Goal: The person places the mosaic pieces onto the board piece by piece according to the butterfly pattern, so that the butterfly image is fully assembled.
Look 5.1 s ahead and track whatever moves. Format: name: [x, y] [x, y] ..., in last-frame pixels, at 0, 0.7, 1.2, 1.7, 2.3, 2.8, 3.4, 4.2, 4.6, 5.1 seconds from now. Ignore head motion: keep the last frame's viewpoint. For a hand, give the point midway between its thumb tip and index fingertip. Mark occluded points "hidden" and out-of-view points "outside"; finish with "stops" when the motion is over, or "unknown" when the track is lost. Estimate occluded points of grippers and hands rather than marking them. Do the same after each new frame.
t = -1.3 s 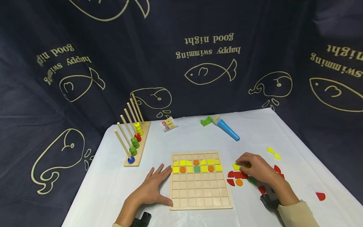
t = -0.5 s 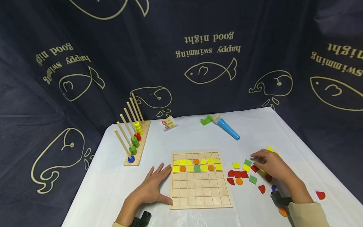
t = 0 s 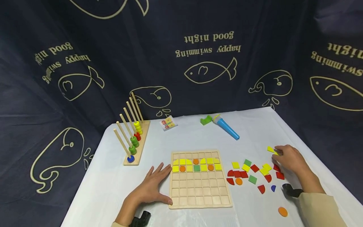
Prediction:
yellow quarter-circle tile: [271, 149] [269, 154] [267, 155] [250, 155] [212, 163] [186, 171] [175, 176] stops
right hand: [275, 154] [264, 157] [265, 157] [249, 157] [213, 165] [186, 174] [175, 178] [179, 177] [190, 174] [212, 173]

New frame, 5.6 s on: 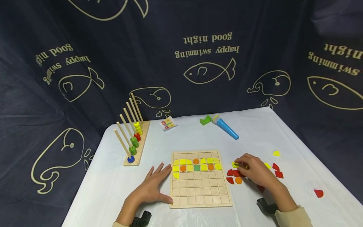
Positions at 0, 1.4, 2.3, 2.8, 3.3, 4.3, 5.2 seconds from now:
yellow square tile: [235, 165] [210, 165] [184, 175] stops
right hand: [236, 167] [211, 167] [185, 176] [183, 177] [191, 174] [243, 167] [245, 169]

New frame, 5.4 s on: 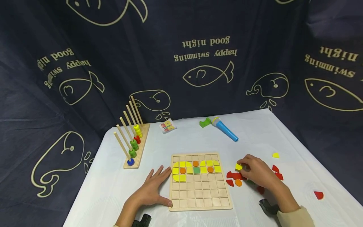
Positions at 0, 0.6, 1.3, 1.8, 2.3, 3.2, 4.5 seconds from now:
yellow square tile: [239, 167] [212, 171] [192, 175] [190, 178] stops
green square tile: [246, 163] [246, 163] [246, 163] [246, 163] [246, 163] [246, 163] [225, 165]
right hand: [239, 169] [213, 173] [193, 177] [192, 179] [207, 172] [247, 165] [227, 168]

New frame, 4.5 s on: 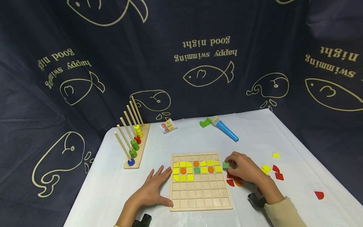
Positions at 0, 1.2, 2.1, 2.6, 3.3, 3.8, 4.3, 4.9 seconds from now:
green square tile: [226, 165] [200, 175] stops
yellow square tile: [264, 172] [264, 172] [264, 172] hidden hidden [262, 171] [260, 170] [229, 169]
right hand: [227, 168] [200, 177] [213, 173] [240, 169] [256, 171] [256, 173] [254, 171] [225, 171]

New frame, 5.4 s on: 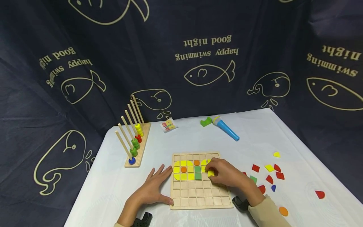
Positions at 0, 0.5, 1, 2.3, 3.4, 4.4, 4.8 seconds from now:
yellow square tile: [269, 168] [269, 168] [269, 168] [267, 167] [230, 169] [213, 176] [213, 175]
right hand: [209, 176] [205, 176] [212, 173] [265, 169] [229, 171] [211, 177] [210, 178]

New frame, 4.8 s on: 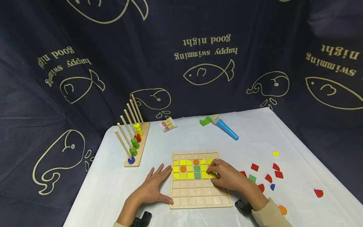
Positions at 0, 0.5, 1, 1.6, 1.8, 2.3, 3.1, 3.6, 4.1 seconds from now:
yellow quarter-circle tile: [276, 153] [276, 153] [276, 153] [275, 153] [276, 154] [276, 157] [270, 160] [268, 161] [248, 166]
right hand: [210, 178] [211, 174] [240, 158] [273, 155] [276, 158] [276, 161] [271, 163] [266, 164] [247, 170]

